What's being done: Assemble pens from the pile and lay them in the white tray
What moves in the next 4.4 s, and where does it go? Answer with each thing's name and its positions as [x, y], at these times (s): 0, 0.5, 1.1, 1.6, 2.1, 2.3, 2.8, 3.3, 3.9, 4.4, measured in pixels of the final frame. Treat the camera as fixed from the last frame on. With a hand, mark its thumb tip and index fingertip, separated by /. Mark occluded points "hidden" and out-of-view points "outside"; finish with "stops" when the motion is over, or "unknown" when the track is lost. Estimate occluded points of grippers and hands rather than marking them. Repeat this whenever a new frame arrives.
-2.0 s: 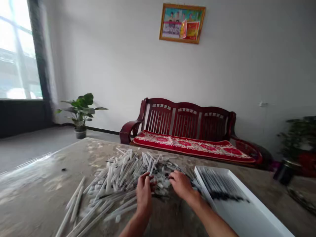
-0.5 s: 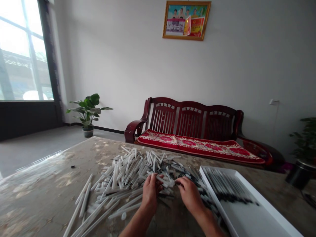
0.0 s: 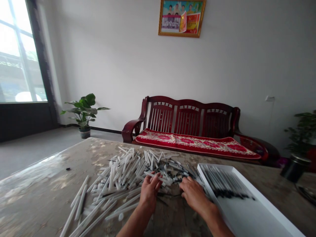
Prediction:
translucent white pen: [154, 176] [152, 176] [160, 179] [156, 178] [156, 179] [156, 178] [159, 179] [160, 179] stops
thin black pen refill: [180, 180] [172, 179] [171, 179] hidden hidden hidden hidden hidden hidden hidden
left hand: [158, 175]/[153, 173] [155, 174]/[152, 174] [169, 180]/[166, 181] [159, 176]/[157, 177] [162, 177]/[159, 178] [161, 177]/[158, 177] [163, 177]/[160, 178] [165, 177]/[161, 178] stops
right hand: [185, 193]/[181, 193] [178, 180]/[175, 182] [174, 183]/[170, 175] [185, 182]/[181, 182] [186, 186]/[181, 187] [180, 183]/[176, 180] [173, 179]/[174, 178] [173, 179]/[172, 179] [175, 180]/[173, 180] [176, 179]/[174, 181]

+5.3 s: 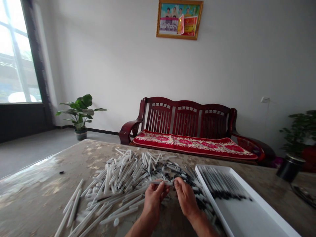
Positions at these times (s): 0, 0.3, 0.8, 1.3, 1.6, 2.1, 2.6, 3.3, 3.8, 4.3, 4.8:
translucent white pen: [161, 183] [162, 184] [161, 184] [163, 183] [161, 182] [148, 177] [150, 177] [169, 178] [170, 181] [173, 179] [200, 166]
left hand: [166, 181]/[162, 182] [166, 181]/[162, 182] [166, 182]/[163, 183] [168, 183]/[164, 184] [167, 182]/[163, 183] [155, 174]/[152, 177] [155, 174]/[153, 178] [162, 183]/[166, 179] [163, 185]/[167, 183] [164, 186]/[167, 178] [159, 189]/[164, 182]
right hand: [174, 180]/[172, 187] [175, 179]/[173, 189] [173, 181]/[173, 188] [174, 180]/[174, 191] [173, 180]/[172, 190] [175, 182]/[173, 184] [175, 191]/[166, 186] [182, 171]/[182, 171] [176, 175]/[177, 176] [171, 179]/[170, 176] [197, 162]/[196, 168]

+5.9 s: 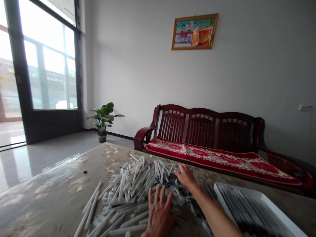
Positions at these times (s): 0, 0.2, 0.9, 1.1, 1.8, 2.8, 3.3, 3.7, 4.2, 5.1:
translucent white pen: hidden hidden hidden hidden hidden hidden hidden hidden [182, 199] [167, 191]
pile of white pen barrels: [136, 190] [135, 187] [134, 187] [133, 187] [133, 188] [128, 195] [131, 195] [131, 191] stops
left hand: [174, 212]/[173, 194] [171, 208]/[170, 194] [155, 199]/[161, 195] [152, 196]/[158, 193] [178, 217]/[179, 197] [165, 199]/[167, 182] [175, 211]/[183, 203] [175, 213]/[182, 202] [178, 197]/[180, 197] [174, 191]/[175, 192]
right hand: [176, 171]/[177, 165] [165, 165]/[169, 160] [164, 178]/[161, 172] [167, 187]/[162, 181] [179, 171]/[180, 173] [191, 202]/[188, 198] [196, 199]/[193, 195] [196, 203]/[193, 196] [188, 209]/[184, 204] unknown

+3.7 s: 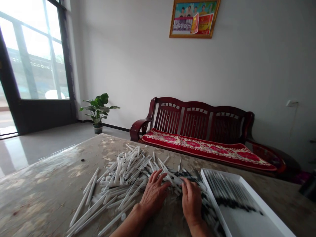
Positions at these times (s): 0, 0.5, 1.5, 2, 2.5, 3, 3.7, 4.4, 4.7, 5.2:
translucent white pen: hidden [171, 181] [159, 175] [159, 176] [158, 176] [164, 181] [159, 175] stops
thin black pen refill: hidden hidden hidden [185, 165] [173, 186] [173, 186] hidden hidden hidden hidden
left hand: [165, 192]/[172, 184] [168, 180]/[170, 180] [164, 175]/[166, 176] [161, 173]/[160, 174] [159, 173]/[158, 174] [166, 176]/[166, 180] [161, 174]/[160, 174] [159, 172]/[159, 172] stops
right hand: [183, 184]/[181, 179] [176, 189]/[173, 185] unknown

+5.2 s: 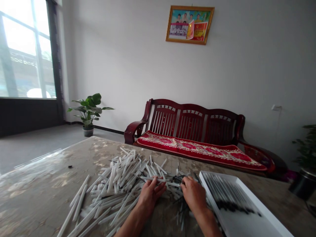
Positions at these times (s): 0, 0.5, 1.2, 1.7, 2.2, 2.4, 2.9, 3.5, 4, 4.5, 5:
translucent white pen: [156, 180] [159, 182] [161, 184] [162, 185] [162, 185] [162, 184] [162, 184] [163, 184] [164, 185] [165, 195] [157, 184]
left hand: [157, 177]/[156, 178] [159, 179]/[157, 180] [162, 180]/[159, 181] [163, 180]/[161, 183] [163, 181]/[162, 184] [163, 180]/[161, 184] [163, 179]/[161, 182] [164, 181]/[162, 184] [166, 183]/[164, 183] [171, 188]/[176, 200] [161, 180]/[160, 181]
right hand: [184, 183]/[183, 184] [174, 186]/[172, 187] [172, 187]/[171, 189] [171, 183]/[169, 190] [171, 183]/[169, 191] [172, 182]/[169, 190] [171, 182]/[169, 190] [171, 182]/[170, 191] [174, 180]/[174, 194] [180, 178]/[184, 192] [189, 177]/[187, 177]

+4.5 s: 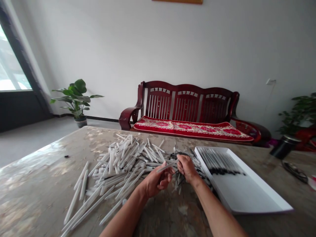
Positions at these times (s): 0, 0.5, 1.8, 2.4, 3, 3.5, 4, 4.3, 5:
translucent white pen: [163, 169] [155, 161] [154, 161] [158, 162] [160, 163] [165, 163] [176, 157] [219, 151] [218, 156]
black and clear pen cap: hidden hidden [196, 170] [181, 159] [175, 163] [174, 163] hidden hidden hidden
left hand: [169, 163]/[173, 172] [159, 158]/[158, 159] [158, 157]/[157, 160] [159, 159]/[158, 161] [163, 162]/[159, 163] [165, 163]/[163, 162] [166, 163]/[162, 158] [161, 162]/[160, 160] [152, 155]/[152, 155]
right hand: [176, 154]/[181, 165] [185, 153]/[183, 153] [202, 174]/[197, 171] [179, 158]/[180, 158] [171, 163]/[174, 164] [173, 163]/[175, 164] [187, 151]/[186, 152] [214, 142]/[215, 147] [214, 150]/[213, 153]

